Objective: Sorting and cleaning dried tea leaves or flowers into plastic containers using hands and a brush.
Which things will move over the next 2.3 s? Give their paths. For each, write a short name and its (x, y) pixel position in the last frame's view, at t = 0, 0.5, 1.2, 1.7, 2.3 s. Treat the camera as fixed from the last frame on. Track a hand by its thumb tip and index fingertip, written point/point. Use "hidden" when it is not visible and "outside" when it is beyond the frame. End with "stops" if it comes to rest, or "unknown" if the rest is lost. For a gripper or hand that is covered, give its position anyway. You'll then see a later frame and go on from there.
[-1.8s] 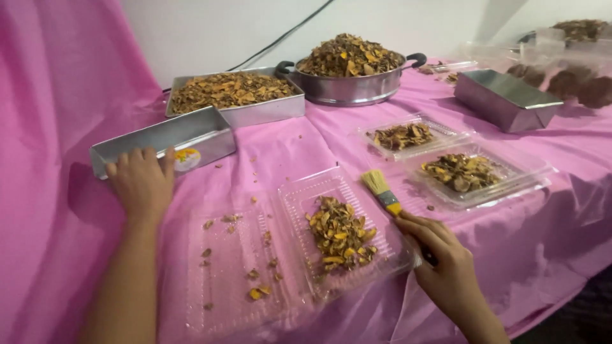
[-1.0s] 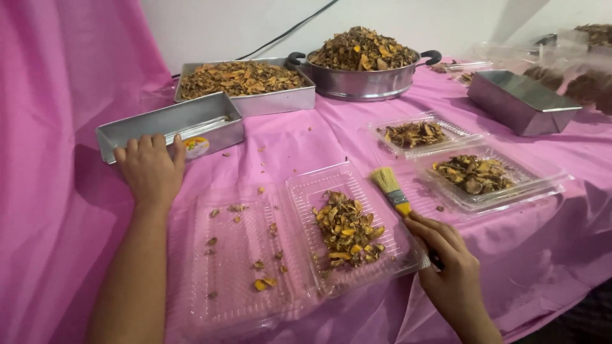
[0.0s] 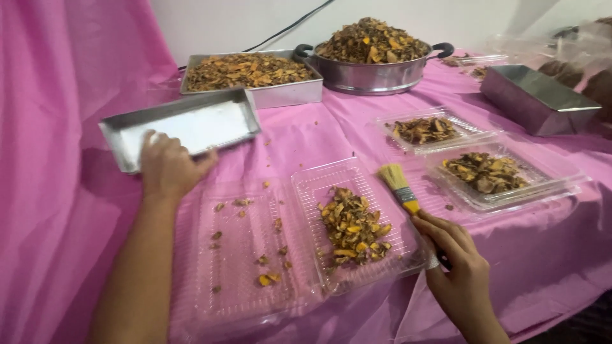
metal loaf tin with round sticker: (180, 130) (187, 138) (167, 125) (158, 117) (169, 126)
yellow-handled paintbrush: (412, 205) (407, 207) (408, 204) (408, 205) (412, 218)
left hand: (216, 148)/(184, 153) (225, 158)/(193, 155) (186, 139)/(170, 124) (163, 146)/(169, 135) (162, 126)/(171, 104)

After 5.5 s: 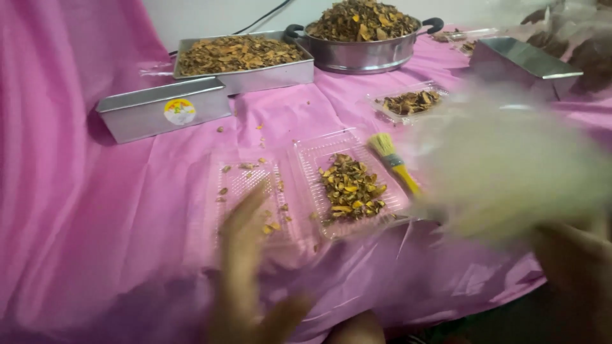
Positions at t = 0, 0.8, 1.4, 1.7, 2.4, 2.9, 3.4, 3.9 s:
stack of clear plastic bags: (502, 162) (278, 104) (139, 15) (159, 69) (159, 84) (159, 83) (148, 86) (148, 86)
single clear zip bag: hidden hidden hidden hidden hidden hidden (289, 142) (300, 196)
left hand: (295, 244)/(246, 175) (291, 150)/(224, 83) (119, 34)/outside (133, 91)/(135, 86) (147, 94)/(145, 73) (138, 93)/(144, 87) (236, 137)/(247, 130) (257, 198)/(255, 193)
right hand: (555, 238)/(576, 241) (277, 121)/(301, 86) (361, 101)/(378, 75) (479, 138)/(486, 115) (440, 165)/(440, 144) (410, 203)/(403, 196) (373, 167)/(376, 112) (333, 184)/(333, 143)

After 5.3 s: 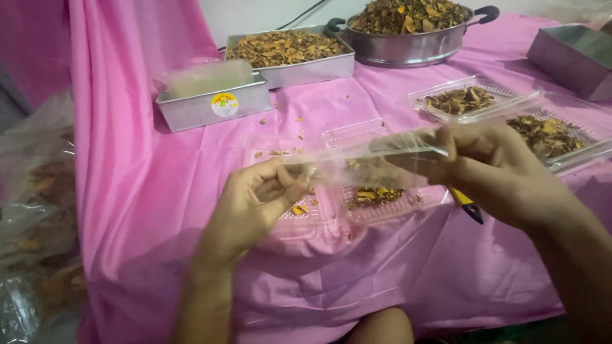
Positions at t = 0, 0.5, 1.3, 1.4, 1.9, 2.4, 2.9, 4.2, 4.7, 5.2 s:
single clear zip bag: (363, 164) (360, 149) (321, 157) (324, 157) (339, 145) (349, 136) (356, 136) (322, 127) (310, 145) (342, 156)
small heap of dried leaves: (375, 182) (375, 182) (370, 181) (370, 179) (372, 116) (373, 124) (371, 140) (359, 178) (346, 190) (385, 124)
left hand: (312, 188)/(296, 200) (385, 177)/(386, 105) (332, 176)/(319, 137) (335, 174)/(321, 138) (348, 164)/(334, 125) (368, 151)/(343, 112) (380, 152)/(357, 107) (346, 151)/(327, 88) (334, 169)/(312, 108) (368, 181)/(336, 120)
right hand: (426, 164)/(410, 176) (393, 140)/(400, 145) (371, 194)/(350, 161) (377, 181)/(352, 160) (366, 126)/(361, 108) (372, 117)/(362, 121) (374, 104)/(370, 105) (348, 213)/(337, 153) (340, 205)/(337, 187) (368, 106)/(369, 116)

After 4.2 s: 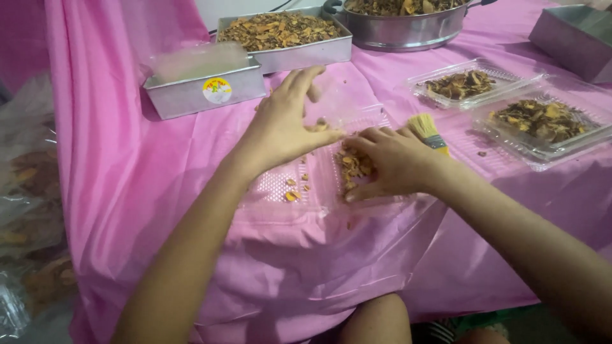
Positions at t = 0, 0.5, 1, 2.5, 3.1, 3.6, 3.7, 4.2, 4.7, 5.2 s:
single clear zip bag: (320, 110) (308, 129) (342, 140) (365, 102) (306, 98) (317, 129) (315, 126) (311, 126) (307, 128) (308, 134)
small heap of dried leaves: (359, 164) (345, 177) (385, 107) (371, 104) (307, 128) (312, 147) (309, 144) (307, 145) (301, 148) (303, 152)
left hand: (346, 135)/(325, 68) (333, 154)/(309, 90) (369, 167)/(335, 103) (396, 126)/(361, 67) (330, 90)/(291, 33) (347, 131)/(312, 73) (345, 129)/(310, 74) (340, 130)/(305, 74) (338, 140)/(303, 80) (340, 140)/(307, 81)
right hand: (348, 200)/(336, 139) (339, 192)/(335, 173) (368, 88)/(369, 98) (390, 59)/(357, 65) (404, 175)/(399, 159) (383, 183)/(392, 180) (386, 181)/(389, 175) (358, 161)/(354, 141) (360, 198)/(338, 164) (356, 183)/(357, 195)

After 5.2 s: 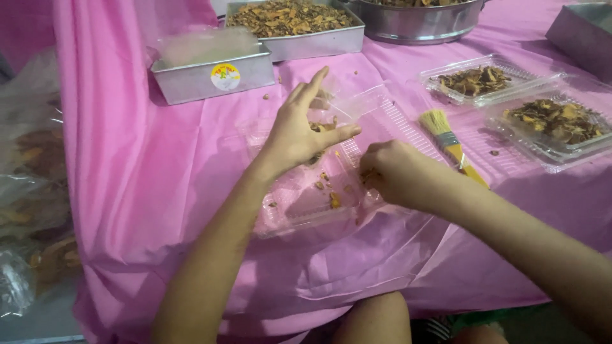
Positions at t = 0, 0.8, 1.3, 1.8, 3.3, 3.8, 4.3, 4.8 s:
single clear zip bag: (323, 122) (330, 128) (332, 124) (336, 139) outside outside outside hidden
small heap of dried leaves: (318, 140) (324, 142) (333, 142) (336, 149) outside outside outside hidden
left hand: (357, 130)/(325, 68) (357, 125)/(328, 66) (317, 86)/(339, 84) (338, 103)/(324, 107) outside unknown
right hand: (369, 175)/(369, 188) (350, 80)/(344, 80) (343, 95)/(361, 78) (343, 106)/(357, 112) (402, 75)/(384, 84) (403, 89)/(386, 106) (439, 103)/(422, 118) (413, 196)/(411, 180)

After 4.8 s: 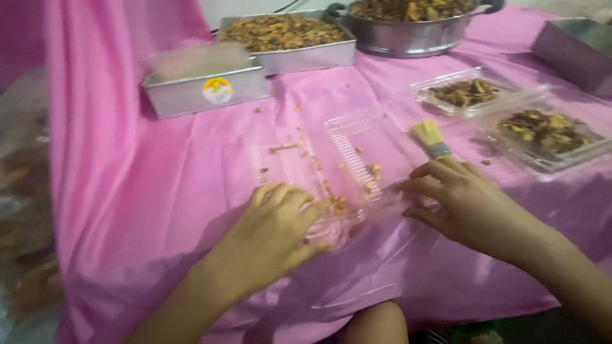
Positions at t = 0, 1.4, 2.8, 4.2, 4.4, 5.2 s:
yellow-handled paintbrush: (447, 164) (447, 164) (447, 164) (525, 164) (543, 164) (385, 112)
clear plastic clamshell container: (330, 172) (371, 76) (365, 78) (365, 78) (365, 78) (361, 95)
clear plastic clamshell container with dried leaves: (503, 110) (509, 104) (309, 174) (247, 178) (248, 175) (236, 183)
left hand: (327, 244)/(321, 219) (363, 97)/(374, 71) (219, 191)/(204, 172) (311, 236)/(302, 197) (295, 210)/(297, 214) (289, 226)/(286, 209)
right hand: (406, 212)/(403, 196) (549, 169)/(557, 148) (426, 209)/(408, 185) unknown

